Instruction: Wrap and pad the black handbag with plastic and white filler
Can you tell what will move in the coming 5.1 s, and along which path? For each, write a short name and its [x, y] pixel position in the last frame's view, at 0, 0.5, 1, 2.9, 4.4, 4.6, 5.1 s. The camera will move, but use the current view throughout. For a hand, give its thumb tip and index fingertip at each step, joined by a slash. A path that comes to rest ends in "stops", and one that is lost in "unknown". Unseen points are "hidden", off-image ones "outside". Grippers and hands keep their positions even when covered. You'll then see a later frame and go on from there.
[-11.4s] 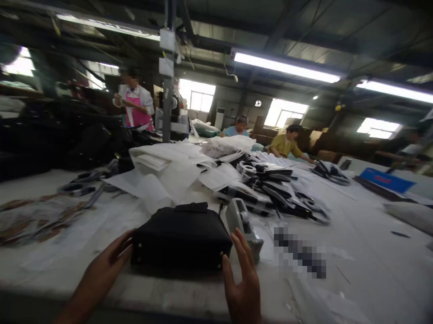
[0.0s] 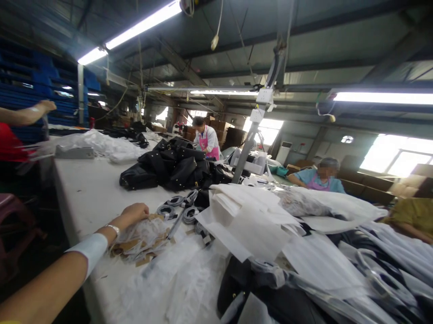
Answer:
paper hang tag with string: hidden [155, 206] [178, 192] outside outside outside outside
left hand: [151, 215]/[148, 213] [157, 197]/[154, 199] [182, 187]/[179, 189] outside/[311, 307] outside outside outside

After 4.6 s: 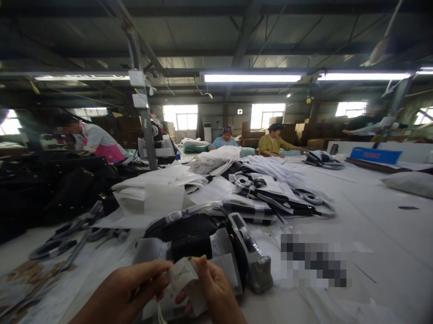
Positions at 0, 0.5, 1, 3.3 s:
paper hang tag with string: [183, 283] [179, 295] [184, 295] [161, 281]
left hand: [166, 282]/[176, 272] [164, 272]/[172, 253] [173, 306]/[179, 297] [154, 276]/[157, 280]
right hand: [203, 255]/[176, 273] [180, 296]/[175, 280] [187, 294]/[182, 272] [160, 275]/[167, 286]

